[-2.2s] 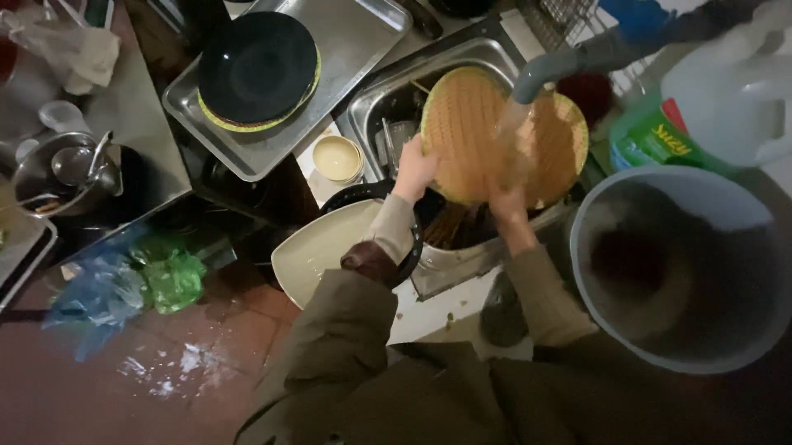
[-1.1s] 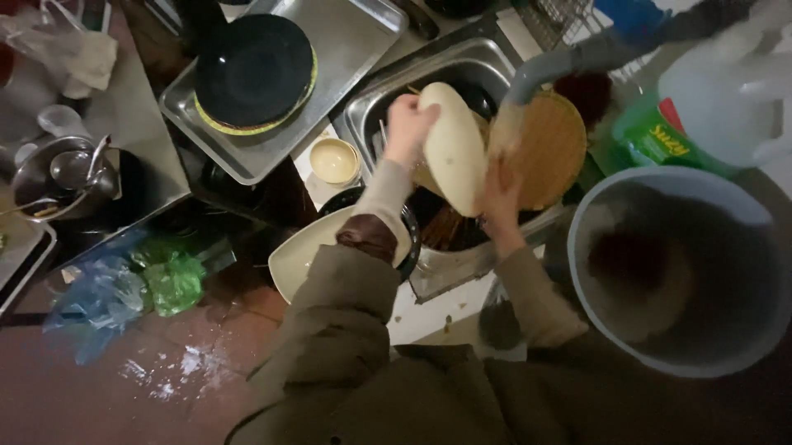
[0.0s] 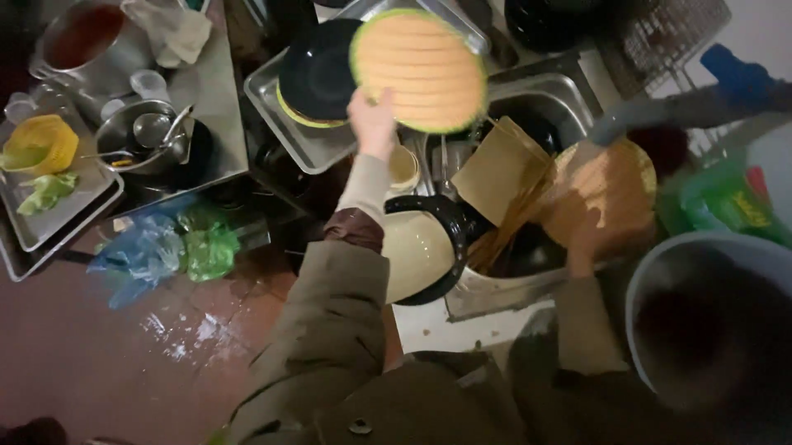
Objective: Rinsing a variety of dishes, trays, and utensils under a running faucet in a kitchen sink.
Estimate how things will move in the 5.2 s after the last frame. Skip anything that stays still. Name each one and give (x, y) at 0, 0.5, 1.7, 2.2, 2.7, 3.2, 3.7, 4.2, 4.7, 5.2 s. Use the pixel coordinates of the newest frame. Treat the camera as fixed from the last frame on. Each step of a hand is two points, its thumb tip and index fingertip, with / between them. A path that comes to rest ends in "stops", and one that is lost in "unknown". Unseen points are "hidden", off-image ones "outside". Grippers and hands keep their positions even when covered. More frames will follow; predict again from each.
round orange woven-pattern plate: (418, 72) (329, 79) stops
round orange woven-pattern plate: (600, 195) (579, 185) (565, 157) (567, 184) (548, 179) (497, 186) (464, 238) (422, 209) (425, 215) (434, 233)
dark red scrubbing cloth: (678, 328) (678, 328) (678, 328) (678, 328) (678, 328) (661, 310) (548, 198) (445, 197) (442, 188) (507, 186)
left hand: (389, 90)/(379, 92) (349, 99)/(336, 114) (548, 173)/(544, 167) (562, 172)/(546, 150) (503, 152)/(495, 160) (464, 187)/(453, 169) (437, 216)/(454, 203) (415, 196)/(446, 185) (414, 199)/(442, 196) (433, 197)/(451, 197)
right hand: (585, 202)/(593, 207) (595, 190)/(597, 204) (542, 179)/(536, 170) (597, 195)/(585, 190) (528, 211)/(513, 201) (672, 305)/(674, 283) (554, 213)/(551, 171) (440, 215)/(423, 190) (425, 215)/(411, 194) (508, 182)/(504, 165)

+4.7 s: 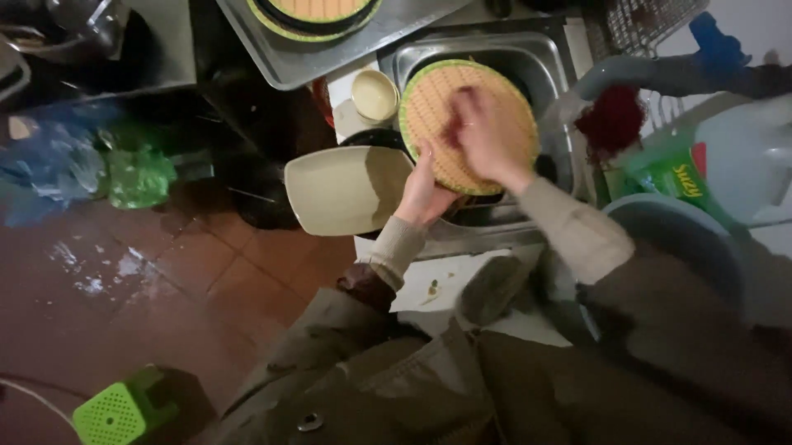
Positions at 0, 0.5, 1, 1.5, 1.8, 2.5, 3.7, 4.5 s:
round orange woven-pattern plate: (468, 127) (477, 141) (544, 127) (525, 125) (548, 108) (564, 110) (520, 131) (531, 116)
dark red scrubbing cloth: (459, 119) (517, 133) (634, 271) stops
left hand: (417, 133)/(441, 138) (440, 132)/(453, 139) (497, 148)/(505, 145) (498, 118)/(503, 128) (557, 115)/(556, 114) (548, 112)/(538, 100) (561, 139)/(547, 119) (483, 104)/(472, 97)
right hand: (430, 150)/(419, 124) (515, 131)/(513, 114) (651, 246)/(649, 213) (517, 132)/(512, 114) (539, 104)/(514, 115) (565, 122)/(564, 116) (588, 94)/(568, 102) (558, 123)/(573, 116)

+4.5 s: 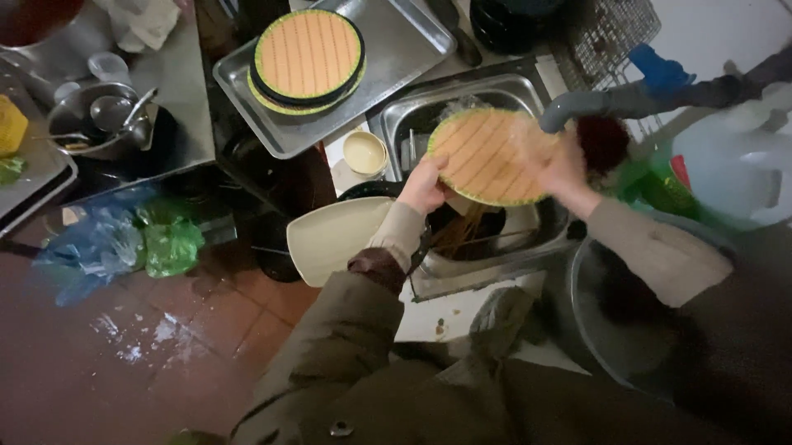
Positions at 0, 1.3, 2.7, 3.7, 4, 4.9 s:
round orange woven-pattern plate: (495, 157) (516, 174) (469, 203) (528, 176) (504, 168) (508, 169)
dark red scrubbing cloth: (612, 295) (612, 295) (406, 199) (596, 281) stops
left hand: (448, 154)/(441, 147) (469, 198)/(459, 177) (448, 215)/(435, 175) (449, 169)/(456, 181) (472, 162)/(474, 169) (479, 174)/(459, 145)
right hand: (521, 161)/(535, 152) (575, 181)/(552, 187) (422, 187)/(405, 168) (657, 278)/(655, 247) (520, 190)/(517, 164) (564, 149)/(548, 151)

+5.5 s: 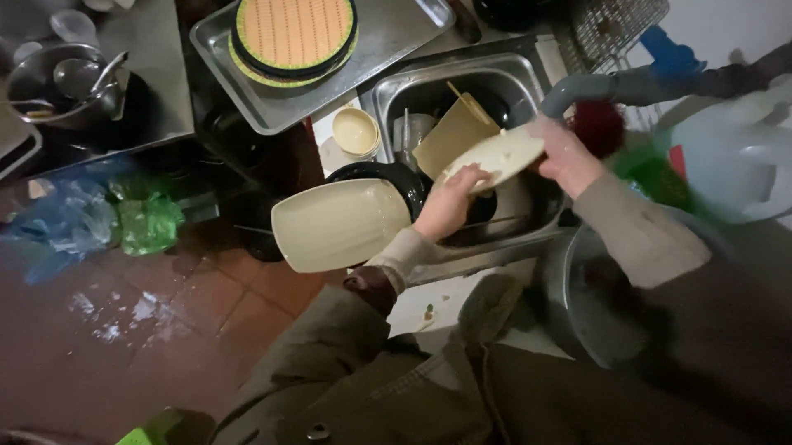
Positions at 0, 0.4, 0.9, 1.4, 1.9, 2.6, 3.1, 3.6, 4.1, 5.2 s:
round orange woven-pattern plate: (493, 161) (508, 144) (319, 14) (307, 46) stops
beige oblong serving dish: (340, 224) (340, 224) (340, 224) (340, 224) (336, 220) (529, 153) (496, 142) (502, 152) (504, 142) (494, 127)
left hand: (474, 195)/(487, 178) (460, 141)/(453, 137) (310, 60)/(332, 50) (313, 171)/(282, 169) (284, 195)/(286, 203) (464, 145)/(464, 135) (494, 146)/(492, 124) (551, 131)/(544, 126) (445, 104)/(449, 114) (447, 119)/(446, 107)
right hand: (528, 107)/(525, 116) (559, 117)/(550, 137) (524, 142)/(508, 150) (506, 125)/(500, 127) (483, 155)/(473, 162) (601, 141)/(589, 137) (518, 119)/(521, 126) (551, 122)/(528, 135) (552, 130)/(558, 144) (542, 138)/(532, 151)

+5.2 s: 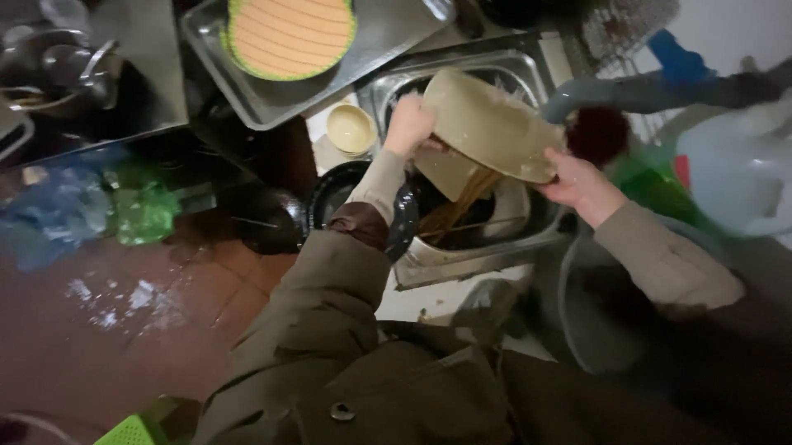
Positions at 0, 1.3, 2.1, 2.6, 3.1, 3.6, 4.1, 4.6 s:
beige oblong serving dish: (493, 126) (280, 26) stops
large black bowl: (356, 210) (388, 203) (511, 148) (521, 161) (508, 138) (494, 153) (500, 154) (500, 150)
left hand: (443, 118)/(443, 105) (360, 226)/(357, 220) (526, 212)/(521, 186) (516, 128)/(516, 137) (497, 79)/(479, 104) (532, 103)/(514, 117) (488, 143)/(483, 123) (483, 128)/(502, 103)
right hand: (542, 138)/(532, 151) (481, 151)/(473, 159) (528, 143)/(549, 128) (534, 92)/(515, 98) (515, 186)/(542, 141) (512, 161)/(539, 148) (535, 170)/(538, 164) (546, 175)/(538, 157)

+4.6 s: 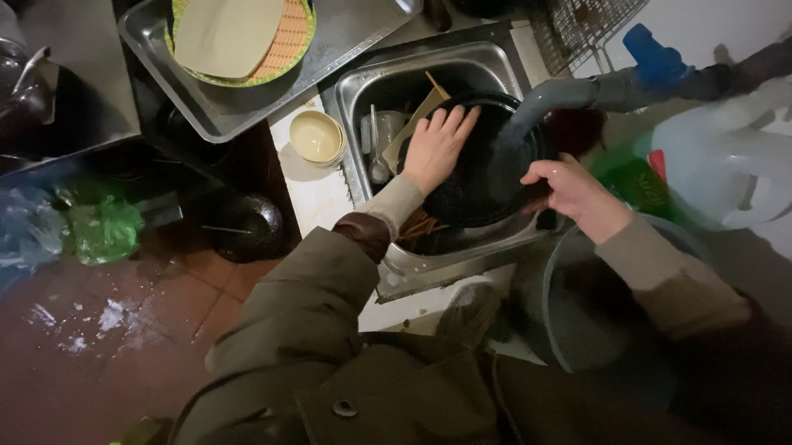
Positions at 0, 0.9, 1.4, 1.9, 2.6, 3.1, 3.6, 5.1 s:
large black bowl: (474, 158) (464, 167) (495, 157) (448, 121) (486, 180) outside outside hidden
small cream bowl: (316, 136) (316, 136) (316, 136) (316, 136) (316, 136) (316, 136) (308, 140) (498, 139)
small cream bowl: hidden hidden hidden hidden hidden hidden (294, 144) (474, 144)
left hand: (455, 134)/(473, 108) (496, 183)/(530, 149) (447, 167)/(449, 171) (419, 154)/(405, 96) (438, 147)/(452, 167) (313, 186)/(317, 182) (251, 142)/(249, 143) (466, 117)/(468, 127)
right hand: (523, 183)/(514, 162) (534, 145)/(508, 161) (545, 156)/(530, 164) (480, 88)/(463, 113) (508, 164)/(521, 155) outside outside (508, 125)/(507, 131)

